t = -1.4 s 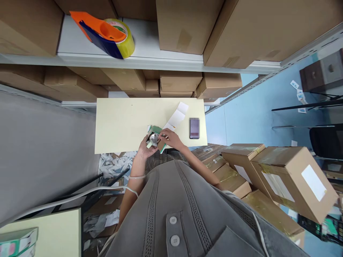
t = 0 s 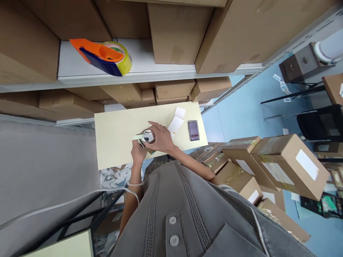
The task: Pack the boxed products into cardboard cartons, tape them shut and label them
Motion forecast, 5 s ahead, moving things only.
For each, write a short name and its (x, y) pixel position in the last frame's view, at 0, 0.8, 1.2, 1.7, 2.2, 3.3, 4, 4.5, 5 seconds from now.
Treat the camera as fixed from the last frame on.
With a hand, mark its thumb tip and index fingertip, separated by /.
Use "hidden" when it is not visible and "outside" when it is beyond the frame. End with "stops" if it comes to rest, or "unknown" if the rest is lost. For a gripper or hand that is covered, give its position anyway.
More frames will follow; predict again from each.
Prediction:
green and pink product box: (143, 141) (128, 130) stops
mint green bottle: (145, 138) (183, 139) (173, 136) (158, 135) (156, 130) (141, 116) (111, 56) (144, 83) (127, 104)
left hand: (152, 143)/(142, 136) (137, 131)/(137, 121) (150, 135)/(147, 120) (161, 149)/(154, 129) (161, 144)/(152, 120) (149, 135)/(139, 111) (44, 77)/outside (135, 111)/(128, 74) (107, 129)/(66, 79)
right hand: (145, 143)/(147, 132) (198, 142)/(198, 141) (190, 138)/(186, 137) (152, 139)/(153, 134) (163, 144)/(174, 117) unknown

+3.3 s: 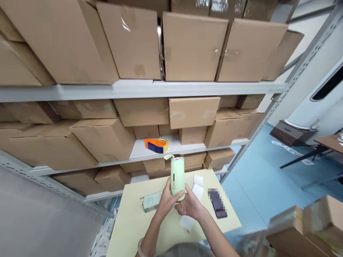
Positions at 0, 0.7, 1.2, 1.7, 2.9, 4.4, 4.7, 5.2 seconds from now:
mint green bottle: (177, 177) (177, 147) (185, 155) (181, 165) (167, 178) (174, 175) (182, 181) (195, 194)
left hand: (184, 192)/(175, 174) (163, 156)/(151, 136) (185, 168)/(180, 152) (173, 178)/(164, 156) (154, 189)/(157, 173) (185, 187)/(175, 177) (179, 192)/(176, 176) (173, 202)/(172, 182)

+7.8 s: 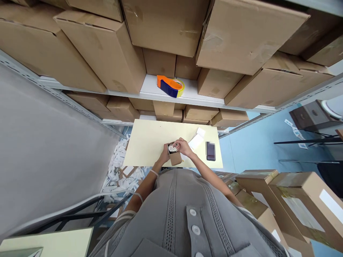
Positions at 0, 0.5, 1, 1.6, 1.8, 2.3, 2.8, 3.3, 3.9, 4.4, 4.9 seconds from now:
green and pink product box: (173, 151) (175, 150) (175, 150) (175, 151) (175, 150) (175, 150) (152, 137) (146, 133) stops
left hand: (176, 154)/(171, 145) (177, 154)/(173, 144) (179, 155)/(173, 144) (172, 146)/(173, 145) (172, 146)/(172, 146) (173, 146)/(173, 145) (148, 132)/(148, 134) (139, 131)/(138, 131) (79, 231)/(65, 235) outside unknown
right hand: (179, 150)/(172, 148) (183, 152)/(176, 151) (182, 156)/(177, 149) (179, 145)/(178, 145) (179, 145)/(179, 144) (179, 144)/(177, 146) (151, 134)/(152, 133) (146, 128)/(150, 128) (172, 148)/(173, 138) (121, 220)/(114, 200) outside

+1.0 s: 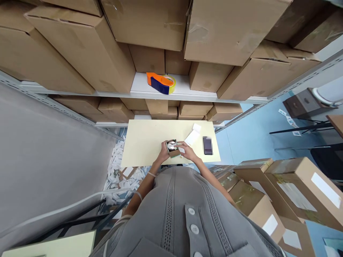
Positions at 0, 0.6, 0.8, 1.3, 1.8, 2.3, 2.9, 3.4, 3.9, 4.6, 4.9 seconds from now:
green and pink product box: (172, 148) (172, 148) (172, 147) (172, 147) (148, 137) (141, 133) stops
left hand: (175, 152)/(169, 141) (168, 144)/(169, 143) (168, 144)/(168, 143) (170, 143)/(169, 143) (143, 132)/(143, 133) (133, 131)/(133, 131) (79, 236)/(65, 241) outside outside unknown
right hand: (179, 152)/(174, 147) (175, 142)/(174, 142) (175, 142)/(175, 142) (175, 141)/(173, 144) (146, 133)/(148, 133) (140, 128)/(145, 128) (168, 145)/(168, 135) (120, 220)/(113, 202) outside unknown

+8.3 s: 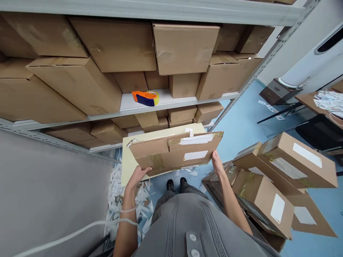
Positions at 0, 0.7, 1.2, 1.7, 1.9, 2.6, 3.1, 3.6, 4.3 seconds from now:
strip of white labels: (184, 145) (184, 145) (184, 145) (184, 138) (186, 137) (186, 136) (186, 135) (191, 134) (188, 136)
brown cardboard carton with white stickers: (175, 152) (169, 148) (169, 145) (164, 144) (166, 145) (161, 145) (162, 146) (166, 145) (163, 144)
left hand: (153, 168)/(151, 166) (162, 168)/(159, 165) (164, 166)/(161, 155) (156, 167)/(161, 167) (157, 169)/(162, 168) (153, 171)/(156, 169) (159, 169)/(161, 168) (163, 168)/(165, 168) (161, 166)/(162, 165)
right hand: (214, 151)/(209, 147) (189, 136)/(184, 134) (182, 148)/(181, 144) (186, 150)/(185, 145) (188, 143)/(187, 140) (187, 146)/(186, 142) (183, 147)/(179, 143) (190, 149)/(186, 146) (179, 154)/(172, 147)

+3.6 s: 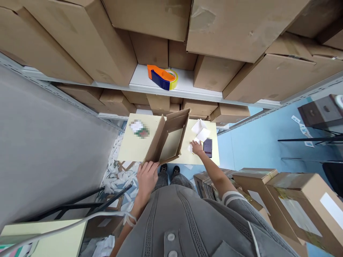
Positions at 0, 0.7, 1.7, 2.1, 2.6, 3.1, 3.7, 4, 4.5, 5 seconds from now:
strip of white labels: (200, 133) (196, 142) stops
left hand: (157, 165)/(159, 164) (155, 162)/(157, 161) (152, 162)/(154, 151) (155, 165)/(157, 158) (154, 162)/(150, 157) (154, 161)/(152, 157) (155, 160)/(153, 155) (158, 162)/(161, 150) (160, 167)/(171, 155) (159, 167)/(170, 155)
right hand: (193, 148)/(190, 143) (178, 158)/(174, 147) (191, 159)/(186, 153) (188, 164)/(183, 158) (190, 160)/(186, 155) (171, 130)/(172, 116) (171, 137)/(173, 125) (171, 141)/(173, 129) (178, 141)/(178, 130) (181, 158)/(182, 147)

